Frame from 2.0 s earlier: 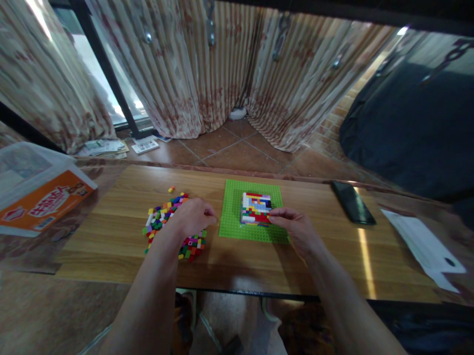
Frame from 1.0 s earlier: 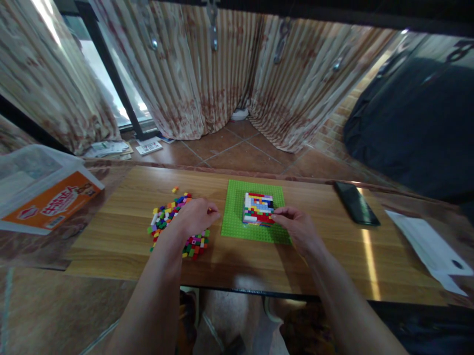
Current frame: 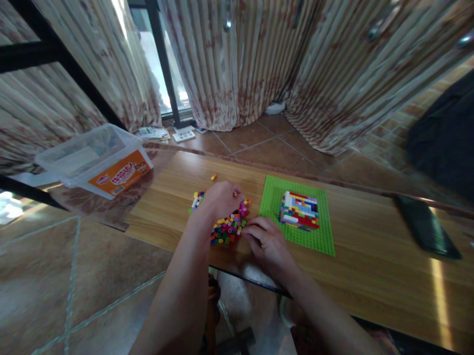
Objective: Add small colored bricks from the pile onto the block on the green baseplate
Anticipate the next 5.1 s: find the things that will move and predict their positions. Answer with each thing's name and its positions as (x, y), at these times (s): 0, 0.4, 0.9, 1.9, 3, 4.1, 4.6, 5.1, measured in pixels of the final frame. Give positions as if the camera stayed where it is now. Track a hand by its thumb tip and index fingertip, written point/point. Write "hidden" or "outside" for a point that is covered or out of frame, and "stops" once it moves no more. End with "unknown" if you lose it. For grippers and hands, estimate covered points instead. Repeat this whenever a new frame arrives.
small white brick: hidden (239, 231) (240, 233) (299, 206) (319, 219) (317, 218) hidden hidden
left hand: (242, 196)/(242, 199) (243, 197)/(242, 202) (247, 199)/(244, 205) (297, 209)/(293, 217) (289, 204)/(284, 212) (285, 205)/(283, 214) (285, 201)/(282, 212) (292, 201)/(294, 208)
right hand: (246, 233)/(240, 236) (244, 234)/(236, 230) (243, 233)/(239, 232) (299, 209)/(293, 208) (321, 221)/(315, 224) (317, 217)/(318, 218) (323, 210)/(320, 212) (321, 205)/(315, 207)

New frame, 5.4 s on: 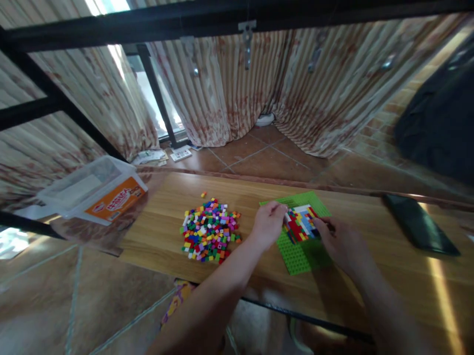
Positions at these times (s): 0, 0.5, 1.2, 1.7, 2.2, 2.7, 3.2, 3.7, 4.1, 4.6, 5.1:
green baseplate with multicolored brick block: (301, 228) (290, 232) (289, 238) stops
left hand: (284, 207)/(288, 214) (252, 205)/(253, 215) (201, 194)/(201, 193) (213, 190)/(216, 191) (266, 210)/(269, 214) (262, 211)/(264, 214) (264, 211)/(269, 215) (269, 211)/(274, 214) (269, 211)/(274, 214) (271, 214)/(272, 213) (272, 214)/(271, 211)
right hand: (314, 220)/(314, 224) (297, 222)/(299, 228) (296, 220)/(298, 227) (294, 219)/(297, 216) (290, 227)/(286, 218) (291, 223)/(287, 217) stops

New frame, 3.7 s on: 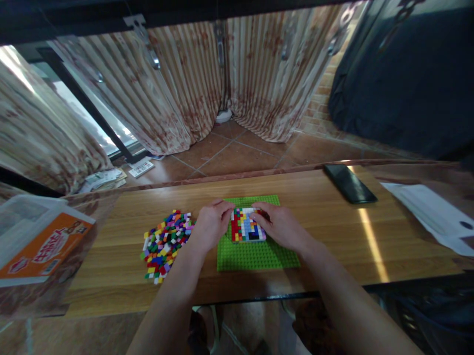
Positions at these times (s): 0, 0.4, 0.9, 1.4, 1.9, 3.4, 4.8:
left hand: (230, 210)/(237, 210) (231, 209)/(237, 210) (234, 212)/(235, 210) (233, 212)/(232, 208) (235, 205)/(236, 199) (232, 211)/(239, 213) (228, 213)/(236, 214)
right hand: (252, 214)/(250, 210) (252, 214)/(250, 210) (252, 214)/(250, 209) (254, 213)/(251, 210) (256, 206)/(249, 205) (251, 206)/(242, 203) (234, 211)/(233, 213)

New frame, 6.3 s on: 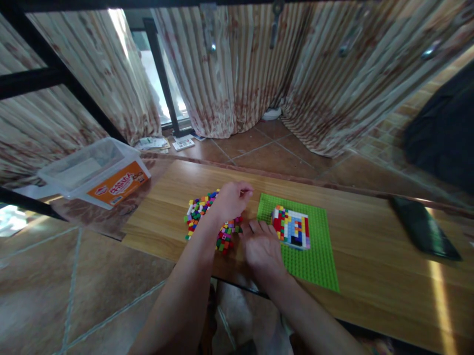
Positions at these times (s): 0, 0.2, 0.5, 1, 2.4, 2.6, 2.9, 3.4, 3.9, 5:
small dark green brick: hidden (242, 229) (272, 210) (284, 209) hidden hidden hidden hidden (280, 205) (287, 208)
left hand: (249, 194)/(256, 195) (252, 196)/(257, 197) (276, 200)/(273, 214) (284, 212)/(284, 214) (271, 208)/(274, 212) (270, 209)/(273, 214) (271, 211)/(276, 215) (269, 208)/(277, 209) (284, 208)/(287, 201) (270, 206)/(278, 203)
right hand: (242, 233)/(243, 231) (244, 231)/(242, 230) (271, 216)/(267, 212) (290, 212)/(284, 210) (283, 208)/(281, 208) (283, 209)/(280, 209) (284, 209)/(280, 209) (289, 208)/(287, 201) (283, 210)/(278, 207) (290, 208)/(284, 211)

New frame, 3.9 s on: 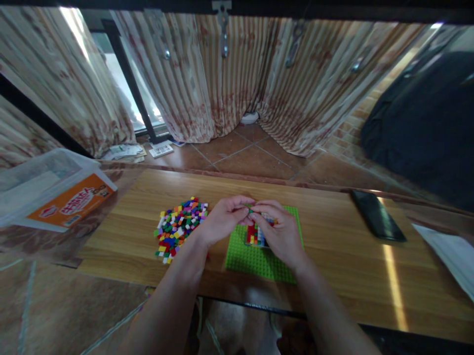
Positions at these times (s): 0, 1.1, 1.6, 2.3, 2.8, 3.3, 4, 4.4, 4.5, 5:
small lime green brick: hidden hidden hidden (212, 239) (212, 239) (263, 211) stops
left hand: (254, 212)/(258, 205) (244, 211)/(251, 207) (242, 211)/(250, 205) (218, 192)/(223, 188) (218, 193)/(223, 189) (229, 201)/(234, 199) (235, 204)/(238, 208) (237, 205)/(243, 205) (241, 207)/(248, 205) (256, 213)/(266, 211)
right hand: (253, 214)/(248, 213) (262, 212)/(257, 214) (261, 212)/(256, 213) (214, 243)/(213, 234) (213, 240)/(214, 237) (263, 215)/(257, 212) (268, 211)/(263, 210) stops

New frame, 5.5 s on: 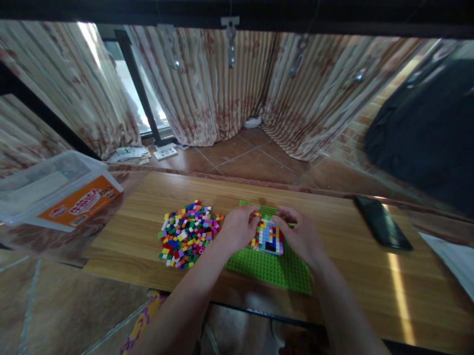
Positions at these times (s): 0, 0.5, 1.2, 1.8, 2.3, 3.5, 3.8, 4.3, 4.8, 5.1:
small pink brick: hidden hidden hidden (258, 214) (262, 215) (272, 212) stops
left hand: (258, 217)/(262, 209) (205, 214)/(212, 210) (212, 218)/(216, 216) (253, 219)/(257, 215) (262, 223)/(268, 219) (251, 211)/(250, 210) (251, 211)/(249, 210) (250, 212)/(249, 209) (249, 213)/(250, 211) (251, 215)/(253, 213)
right hand: (274, 216)/(275, 208) (268, 254)/(268, 213) (276, 226)/(275, 206) (261, 223)/(256, 217) (264, 220)/(258, 220) (275, 210)/(271, 212) (275, 213)/(273, 214) (274, 211)/(271, 213) (273, 213)/(270, 214) (272, 213)/(268, 214)

